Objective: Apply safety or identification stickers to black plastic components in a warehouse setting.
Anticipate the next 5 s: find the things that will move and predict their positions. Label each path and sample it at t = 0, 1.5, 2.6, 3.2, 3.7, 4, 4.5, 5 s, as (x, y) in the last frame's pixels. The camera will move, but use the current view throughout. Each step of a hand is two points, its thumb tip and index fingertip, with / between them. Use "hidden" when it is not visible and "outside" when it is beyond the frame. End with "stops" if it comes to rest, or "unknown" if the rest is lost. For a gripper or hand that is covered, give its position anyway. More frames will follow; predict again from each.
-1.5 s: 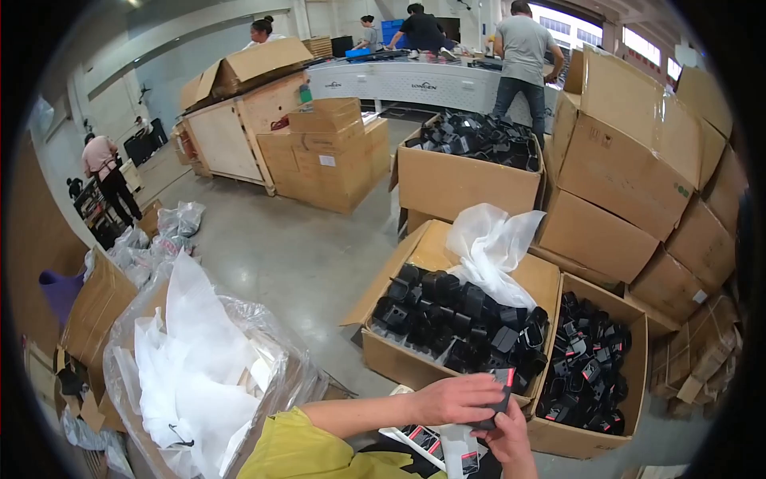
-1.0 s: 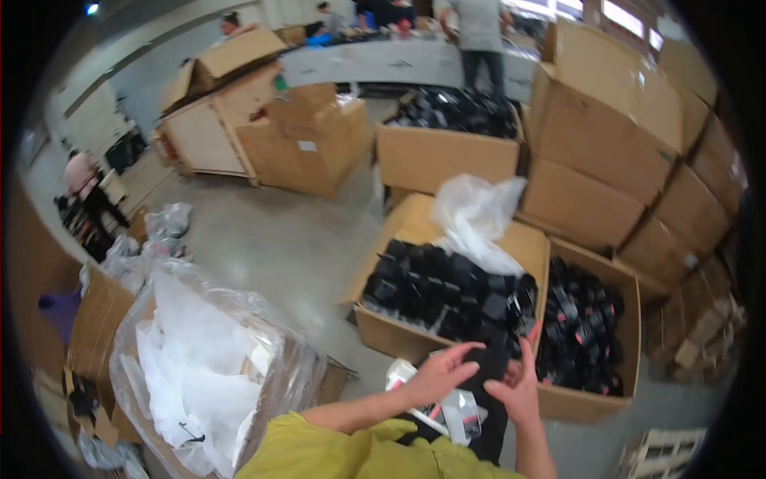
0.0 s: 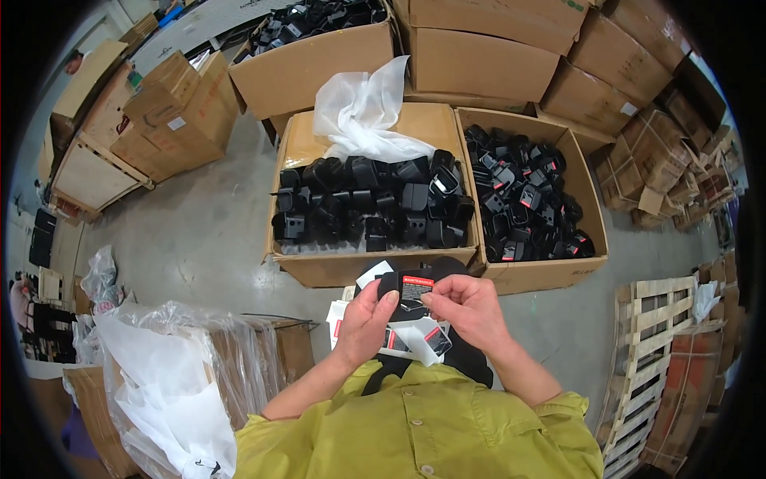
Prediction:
red and black warning sticker: (438, 341) (438, 341) (434, 338) (449, 324) (459, 314) (429, 326) (407, 317) (411, 291)
white sticker backing strip: (421, 340) (421, 340) (388, 307) (364, 300) (198, 345) hidden hidden hidden
left hand: (394, 293)/(404, 283) (399, 301)/(410, 295) (406, 344)/(405, 330) (402, 331)/(405, 322) (205, 389)/(203, 393) (241, 428)/(237, 426) (381, 343)/(387, 314) (403, 303)/(398, 287)
right hand: (427, 297)/(428, 301) (413, 295)/(415, 285) (414, 311)/(411, 292) (422, 332)/(421, 330) (479, 298)/(476, 303) (445, 313)/(444, 316) (422, 307)/(423, 309) (426, 300)/(425, 299)

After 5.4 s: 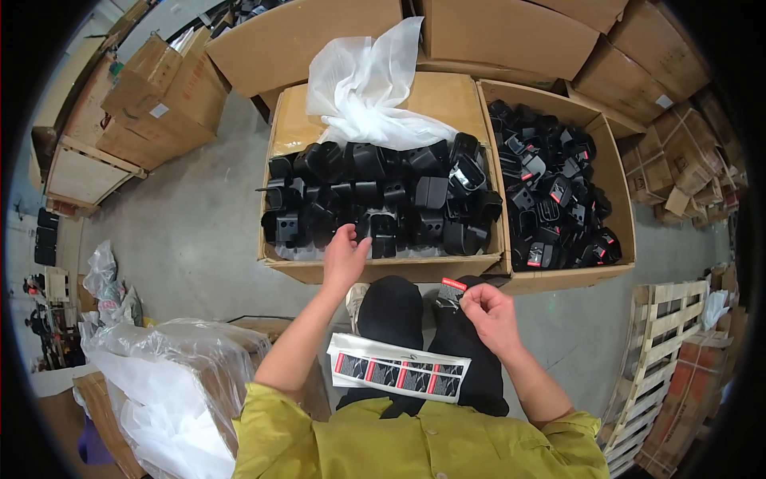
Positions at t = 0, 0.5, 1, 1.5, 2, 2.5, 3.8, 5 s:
black plastic component: (382, 235) (376, 234) (454, 325) (425, 349) (431, 362) (427, 365) (435, 365) hidden
red and black warning sticker: (451, 295) (494, 251) (504, 277) (490, 341) (443, 382) (446, 378) (451, 371) hidden
left hand: (369, 239)/(353, 222) (361, 239)/(367, 235) (402, 324)/(409, 306) (410, 354)/(422, 337) (421, 373)/(427, 351) (415, 372)/(422, 349) (421, 380)/(425, 357) (347, 361)/(342, 346)
right hand: (463, 302)/(463, 305) (476, 308)/(494, 270) (476, 342)/(488, 274) (492, 356)/(496, 335) (454, 380)/(460, 376) (458, 375)/(462, 372) (453, 365)/(466, 364) (411, 372)/(411, 345)

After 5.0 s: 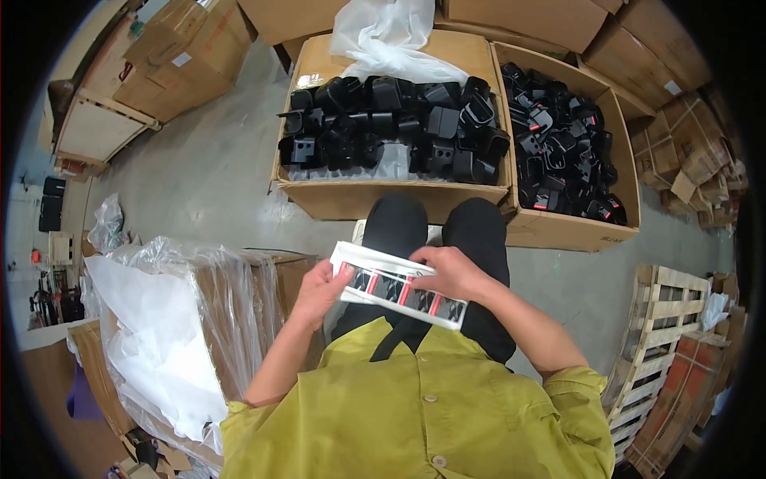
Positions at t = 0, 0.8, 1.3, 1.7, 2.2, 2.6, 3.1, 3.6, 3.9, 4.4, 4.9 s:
red and black warning sticker: hidden hidden (394, 283) (396, 279) hidden hidden hidden (398, 296) (417, 295) (410, 287) (412, 265)
white strip of warning stickers: (400, 293) (415, 300) (433, 313) (424, 301) (425, 362) (429, 370) (437, 363) (438, 327) (434, 323) (429, 318) (421, 310)
stack of white sticker sheets: (397, 271) (420, 272) (420, 272) (420, 272) (428, 284) (427, 282) (420, 276) (429, 271) stops
left hand: (350, 271)/(346, 260) (346, 290)/(329, 263) (396, 309)/(396, 302) (392, 298)/(393, 291) (381, 385)/(391, 375) (381, 395)/(390, 385) (385, 389)/(391, 382) (396, 317)/(399, 314) (416, 321)/(417, 316) (408, 315)/(413, 307) (390, 305)/(386, 275)
right hand: (416, 285)/(417, 258) (423, 308)/(427, 300) (438, 294)/(439, 299) (439, 291)/(439, 289) (444, 308)/(443, 293) (444, 320)/(437, 300) (448, 303)/(451, 295) (425, 303)/(421, 298) (421, 317)/(425, 303) (429, 297)/(429, 293) (429, 270)/(434, 268)

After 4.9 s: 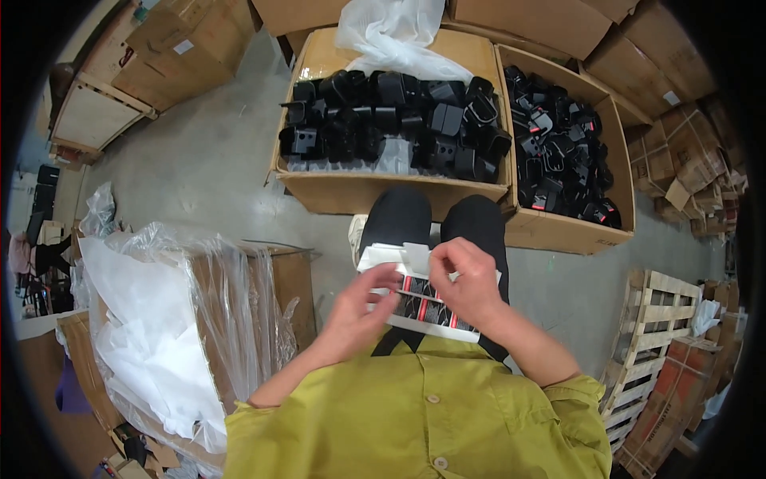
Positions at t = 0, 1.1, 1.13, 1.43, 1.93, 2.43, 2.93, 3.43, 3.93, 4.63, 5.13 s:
black plastic component: (343, 140) (336, 129) (337, 126) (378, 154) (462, 199) (420, 223) (432, 236) (429, 234) (429, 234) (431, 238) (438, 233)
red and black warning sticker: (416, 259) (461, 197) (464, 193) (482, 148) (496, 140) (478, 195) (442, 231) (437, 233) (436, 230) (436, 228) (439, 223)
left hand: (393, 298)/(389, 268) (331, 128)/(325, 120) (328, 123)/(324, 118) (364, 158)/(378, 160) (443, 230)/(444, 200) (406, 218)/(417, 204) (417, 234)/(429, 218) (416, 236)/(427, 221) (416, 238)/(426, 223) (417, 242)/(426, 226) (417, 243)/(419, 228)
right hand: (433, 264)/(438, 262) (466, 218)/(470, 211) (468, 217)/(473, 207) (455, 212)/(476, 164) (475, 210)/(484, 158) (485, 219)/(487, 213) (456, 246)/(461, 245) (450, 243)/(455, 246) unknown

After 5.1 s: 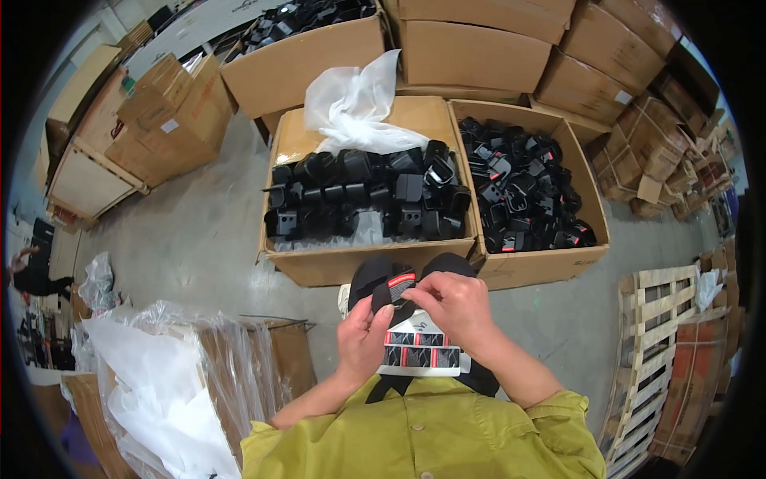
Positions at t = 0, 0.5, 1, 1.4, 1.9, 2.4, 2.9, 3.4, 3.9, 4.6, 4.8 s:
black plastic component: (394, 299) (439, 279) hidden hidden hidden hidden hidden hidden hidden hidden hidden
red and black warning sticker: (402, 289) (447, 272) hidden hidden hidden hidden hidden hidden hidden hidden hidden
red and black warning sticker: (385, 357) (385, 357) (385, 357) (385, 357) (386, 355) (389, 345) (390, 352) (413, 332) (384, 313) (416, 261) (431, 252)
white strip of warning stickers: (407, 359) (407, 359) (407, 359) (399, 366) (395, 363) (391, 355) (399, 362) (408, 357) stops
left hand: (386, 309)/(387, 295) (411, 297)/(405, 275) (321, 331)/(314, 319) (341, 353)/(325, 334) (361, 375)/(353, 345) (382, 368)/(381, 360) (388, 371)/(388, 362) (362, 393)/(364, 384) (384, 328)/(383, 310) (339, 231)/(328, 222) (352, 229)/(344, 229)
right hand: (414, 292)/(428, 284) (463, 247)/(450, 255) (423, 323)/(420, 307) (409, 363)/(404, 345) (401, 354)/(402, 358) (399, 352)/(403, 343) (399, 362)/(396, 355) (423, 326)/(425, 327) (404, 320)/(404, 316) (427, 269)/(429, 271) (436, 269)/(439, 261)

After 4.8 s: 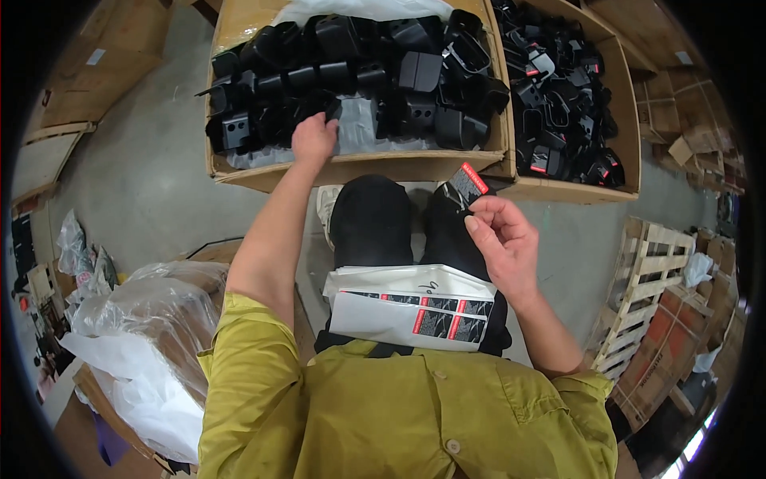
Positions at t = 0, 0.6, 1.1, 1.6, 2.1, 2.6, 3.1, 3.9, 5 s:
black plastic component: (318, 110) (381, 270) (432, 276) (403, 296) (406, 315) (411, 313) (410, 312) (416, 317) hidden
red and black warning sticker: (463, 188) (390, 193) (425, 216) (450, 295) (413, 309) (424, 296) (421, 295) (425, 296) hidden
left hand: (336, 121)/(324, 121) (389, 243)/(388, 255) (425, 314)/(417, 268) (373, 285)/(393, 265) (385, 302)/(410, 279) (387, 297)/(409, 277) (387, 298)/(407, 277) (401, 323)/(410, 291) (326, 290)/(321, 265)
right hand: (470, 221)/(474, 209) (387, 306)/(403, 206) (488, 248)/(428, 229) (472, 328)/(481, 321) (431, 336)/(439, 335) (442, 317)/(447, 317) (440, 316)/(445, 315) (435, 308)/(451, 304) (464, 277)/(469, 266)

